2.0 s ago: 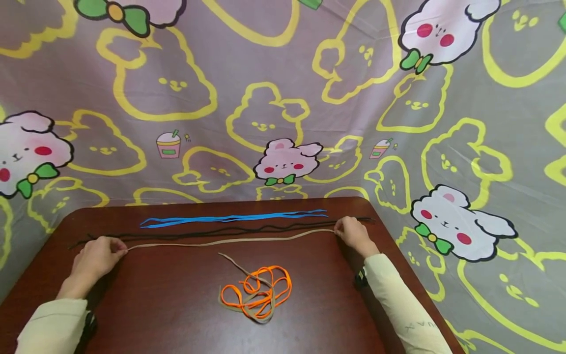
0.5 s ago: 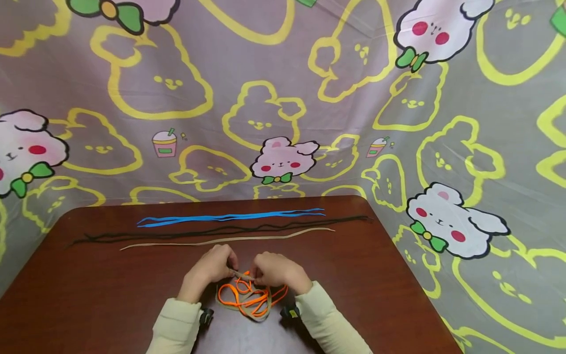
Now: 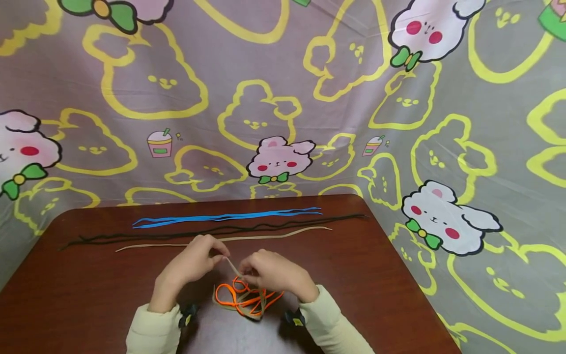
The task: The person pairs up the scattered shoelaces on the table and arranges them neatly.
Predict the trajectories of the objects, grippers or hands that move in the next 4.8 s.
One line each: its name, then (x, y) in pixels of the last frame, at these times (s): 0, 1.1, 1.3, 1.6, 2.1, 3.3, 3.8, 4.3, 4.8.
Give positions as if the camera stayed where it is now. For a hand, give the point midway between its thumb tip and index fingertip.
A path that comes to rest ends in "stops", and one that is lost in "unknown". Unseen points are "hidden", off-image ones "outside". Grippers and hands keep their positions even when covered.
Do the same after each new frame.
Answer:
tan shoelace: (263, 299) (260, 280) (250, 265) (252, 256) (242, 244) (232, 227) (224, 224) stops
left hand: (227, 259) (186, 227) (176, 223) (161, 221) (137, 217) (100, 216) (87, 217) (83, 220) (85, 221)
right hand: (242, 283) (249, 280) (259, 276) (270, 271) (287, 262) (321, 238) (329, 228) (338, 223) (345, 222)

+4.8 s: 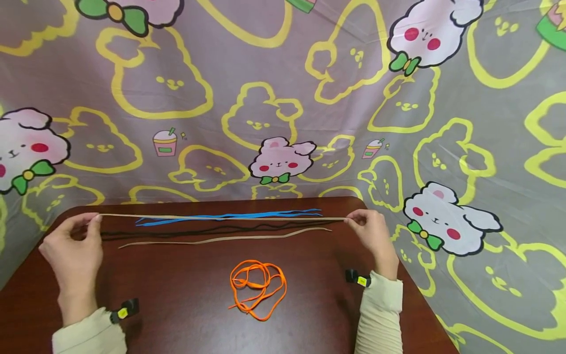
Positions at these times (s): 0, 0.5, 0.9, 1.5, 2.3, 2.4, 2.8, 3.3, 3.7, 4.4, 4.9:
tan shoelace: (225, 218) (227, 218) (227, 224) (228, 237) stops
left hand: (92, 215) (101, 216) (105, 227) (114, 242) (113, 251) (113, 252) (114, 250) (115, 244) (177, 237) (234, 267) (232, 277)
right hand: (346, 221) (347, 221) (345, 226) (337, 233) (332, 238) (332, 237) (330, 236) (328, 232) (299, 232) (253, 267) (253, 279)

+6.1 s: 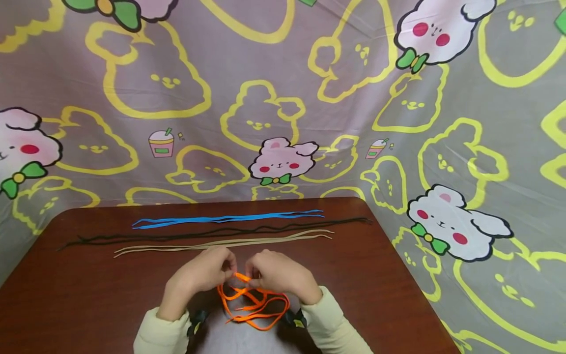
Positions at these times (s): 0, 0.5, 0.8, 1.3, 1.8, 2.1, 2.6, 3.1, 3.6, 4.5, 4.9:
orange shoelace: (241, 277) (240, 274) (237, 269) (232, 264) (229, 257) (229, 252) (225, 246) (225, 238) (226, 233) (230, 220) (233, 220)
left hand: (231, 277) (226, 276) (223, 274) (222, 269) (220, 261) (218, 256) (214, 249) (210, 237) (200, 233) (177, 217) (170, 215)
right hand: (249, 286) (252, 279) (258, 274) (270, 263) (280, 256) (289, 251) (300, 244) (309, 241) (316, 238) (330, 226) (336, 225)

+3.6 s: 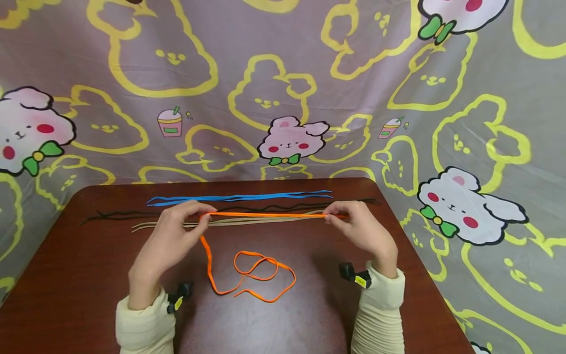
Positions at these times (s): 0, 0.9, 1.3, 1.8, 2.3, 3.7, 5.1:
orange shoelace: (235, 214) (238, 202) (242, 202) (241, 201) (239, 202) (235, 219) (233, 233)
left hand: (210, 215) (187, 200) (181, 198) (170, 195) (161, 197) (121, 225) (118, 245)
right hand: (324, 221) (338, 210) (344, 208) (349, 205) (350, 207) (355, 211) (345, 225)

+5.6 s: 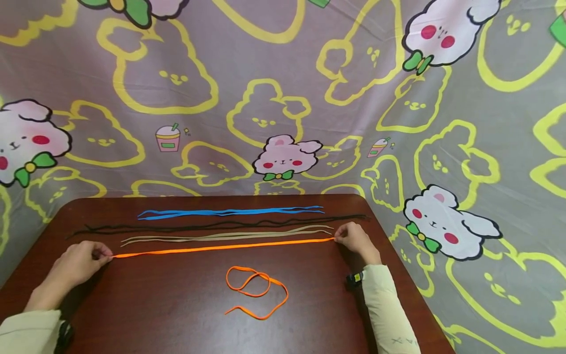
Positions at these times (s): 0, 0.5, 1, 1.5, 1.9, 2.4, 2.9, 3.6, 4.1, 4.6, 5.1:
orange shoelace: (260, 281) (260, 281) (260, 281) (260, 281) (260, 281) (260, 281) (250, 284) (250, 275) (252, 276) (252, 269) (246, 267)
left hand: (106, 259) (107, 259) (108, 258) (111, 256) (162, 251) (229, 272) (228, 278) (245, 271) (254, 279) (251, 276) (244, 274)
right hand: (335, 240) (336, 241) (337, 241) (337, 240) (316, 237) (256, 276) (252, 287) (256, 269) (256, 270) (262, 272) (271, 271)

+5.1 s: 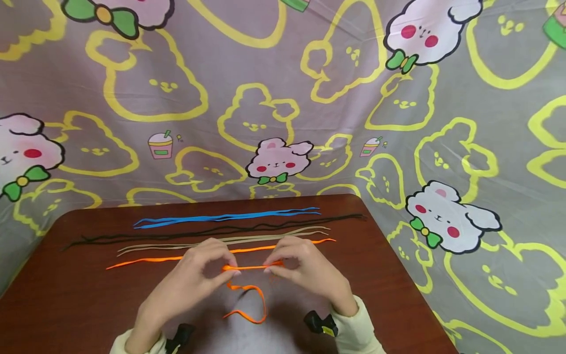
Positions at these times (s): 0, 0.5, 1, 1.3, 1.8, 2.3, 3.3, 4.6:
orange shoelace: (238, 268) (230, 256) (225, 247) (226, 241) (224, 231) (225, 225) (230, 220) (229, 219)
left hand: (236, 275) (223, 262) (212, 255) (202, 247) (189, 238) (169, 231) (147, 225) (102, 221)
right hand: (264, 272) (279, 255) (294, 238) (300, 236) (314, 225) (325, 223) (344, 215) (360, 211)

